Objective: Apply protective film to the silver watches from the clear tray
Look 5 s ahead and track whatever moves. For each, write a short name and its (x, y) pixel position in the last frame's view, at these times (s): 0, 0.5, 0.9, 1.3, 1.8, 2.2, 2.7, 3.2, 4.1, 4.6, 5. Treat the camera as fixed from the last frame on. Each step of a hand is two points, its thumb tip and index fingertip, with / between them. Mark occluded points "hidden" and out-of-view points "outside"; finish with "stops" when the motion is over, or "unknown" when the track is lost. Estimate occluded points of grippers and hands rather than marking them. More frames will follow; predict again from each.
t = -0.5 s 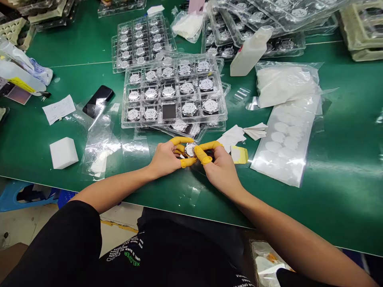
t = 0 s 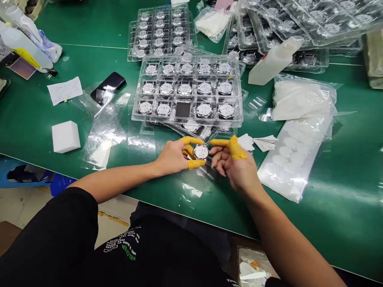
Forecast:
silver watch case: (201, 151) (201, 153) (202, 154) (182, 110) stops
silver watch case: (163, 109) (163, 109) (163, 109) (163, 109) (163, 109) (203, 156) (200, 153) (201, 151) (199, 152) (199, 156) (202, 153)
small white wiping cloth: (245, 143) (245, 143) (245, 143) (245, 143) (245, 143) (245, 143) (245, 143) (232, 147) (200, 154) (206, 159) (249, 146)
clear protective film sheet: (205, 170) (204, 172) (201, 172) (205, 168) (206, 164) (207, 176) (209, 166) (211, 167) (204, 173) (206, 176) (218, 163)
left hand: (204, 165)/(203, 145) (202, 166)/(203, 146) (204, 168)/(206, 147) (203, 164)/(209, 157) (203, 165)/(206, 156) (206, 172)/(207, 147) (203, 166)/(204, 146) stops
right hand: (233, 138)/(216, 147) (200, 153)/(205, 153) (209, 151)/(210, 146) (184, 106)/(187, 103) (159, 110)/(165, 102) (201, 156)/(216, 141) (209, 148)/(219, 145) (226, 146)/(230, 143) (206, 152)/(202, 151) (205, 152)/(205, 152) (223, 141)/(223, 138)

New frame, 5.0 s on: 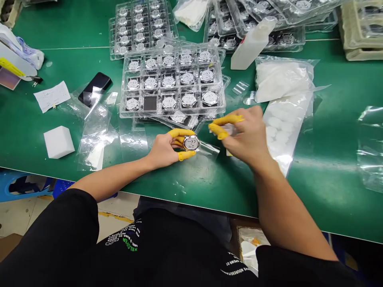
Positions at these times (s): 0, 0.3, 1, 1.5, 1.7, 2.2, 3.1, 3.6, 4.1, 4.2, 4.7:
clear protective film sheet: (206, 150) (206, 150) (202, 150) (196, 155) (195, 157) (195, 158) (195, 159) (196, 162) (193, 165) (193, 165) (189, 163)
right hand: (209, 129)/(209, 126) (210, 142)/(207, 135) (211, 144)/(207, 144) (207, 140)/(208, 139) (193, 141)/(196, 141) (190, 142)/(193, 140) (190, 142)/(193, 139) (205, 127)/(201, 139) (184, 149)/(190, 144) (185, 146)/(191, 146) (196, 138)/(195, 146)

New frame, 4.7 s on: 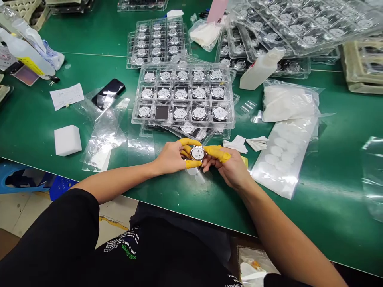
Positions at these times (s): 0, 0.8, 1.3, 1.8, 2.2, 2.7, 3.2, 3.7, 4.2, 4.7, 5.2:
silver watch case: (197, 153) (196, 153) (222, 143) (185, 89) (162, 113) hidden hidden hidden (161, 111) stops
silver watch case: (144, 112) (144, 112) (144, 112) (144, 112) (144, 112) (144, 112) (143, 113) (142, 112) (165, 119) (195, 148) (197, 150)
small white wiping cloth: (236, 144) (236, 144) (236, 144) (236, 144) (236, 144) (236, 144) (236, 144) (236, 144) (236, 144) (236, 144) (240, 136)
clear protective film sheet: (196, 172) (196, 173) (206, 163) (205, 163) (201, 165) hidden hidden hidden (206, 165) (198, 172) (204, 168)
left hand: (199, 165)/(201, 146) (200, 165)/(198, 147) (197, 163)/(203, 146) (198, 160)/(206, 150) (195, 161)/(203, 156) (187, 161)/(196, 156) (187, 162)/(192, 161) (185, 161)/(190, 160) (198, 160)/(197, 158) (200, 161)/(197, 143) (201, 161)/(200, 143)
right hand: (207, 149)/(204, 156) (202, 154)/(198, 155) (224, 140)/(222, 134) (185, 89)/(189, 82) (160, 107)/(162, 103) (146, 113)/(152, 111) (141, 113)/(147, 109) (140, 114)/(146, 110) (163, 118)/(171, 111) (196, 145)/(201, 142) (238, 137)/(242, 139)

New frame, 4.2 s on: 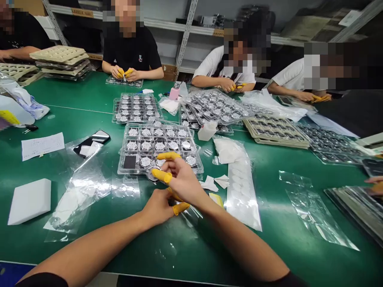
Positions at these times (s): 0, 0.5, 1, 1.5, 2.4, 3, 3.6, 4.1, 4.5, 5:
silver watch case: (153, 174) (181, 196) (182, 197) (181, 199) (182, 199) (180, 199) (185, 201) (185, 202) (186, 204) (187, 205)
small white wiping cloth: (209, 184) (209, 184) (211, 182) (182, 197) (186, 197) (181, 197) (206, 198) (205, 198) (213, 188) (213, 188)
clear protective film sheet: (193, 214) (188, 223) (192, 217) (190, 223) (191, 223) (189, 223) (192, 222) (188, 226) stops
left hand: (185, 209)/(184, 207) (187, 210)/(181, 191) (188, 210)/(183, 190) (187, 213)/(184, 192) (187, 213)/(184, 192) (187, 212)/(183, 190) (190, 214)/(185, 191) (189, 214)/(186, 192) (188, 215)/(188, 196) (189, 216)/(188, 196)
right hand: (152, 174)/(157, 165) (181, 194)/(183, 189) (210, 183)/(213, 184) (187, 197)/(186, 197) (187, 197)/(187, 197) (190, 195)/(191, 195) (194, 200)/(192, 196) (194, 200)/(189, 195) (197, 199)/(191, 199) (195, 198)/(193, 200)

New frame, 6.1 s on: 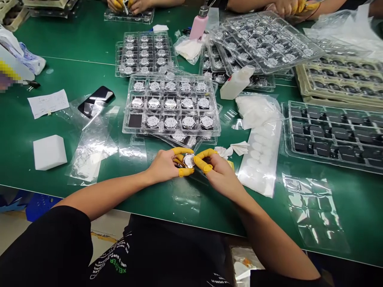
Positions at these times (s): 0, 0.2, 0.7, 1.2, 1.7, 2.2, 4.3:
silver watch case: (189, 161) (189, 161) (189, 160) (189, 160) (189, 160) (188, 159) (179, 156)
clear protective film sheet: (200, 175) (200, 175) (199, 177) (199, 180) (191, 188) (191, 186) (187, 171)
left hand: (191, 173)/(193, 154) (191, 173)/(193, 154) (192, 172)/(193, 154) (192, 173)/(193, 153) (189, 173)/(191, 154) (191, 171)/(190, 152) (185, 166)/(179, 150)
right hand: (193, 159)/(194, 162) (192, 158)/(194, 163) (197, 155)/(197, 156) (206, 148)/(198, 158) (183, 166)/(188, 162) (200, 152)/(196, 164) (182, 158)/(182, 149)

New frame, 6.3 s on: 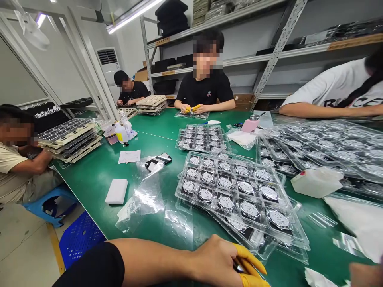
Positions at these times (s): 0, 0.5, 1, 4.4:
silver watch case: (268, 192) (268, 192) (268, 192) (259, 277)
clear protective film sheet: hidden (256, 266) (258, 273) hidden

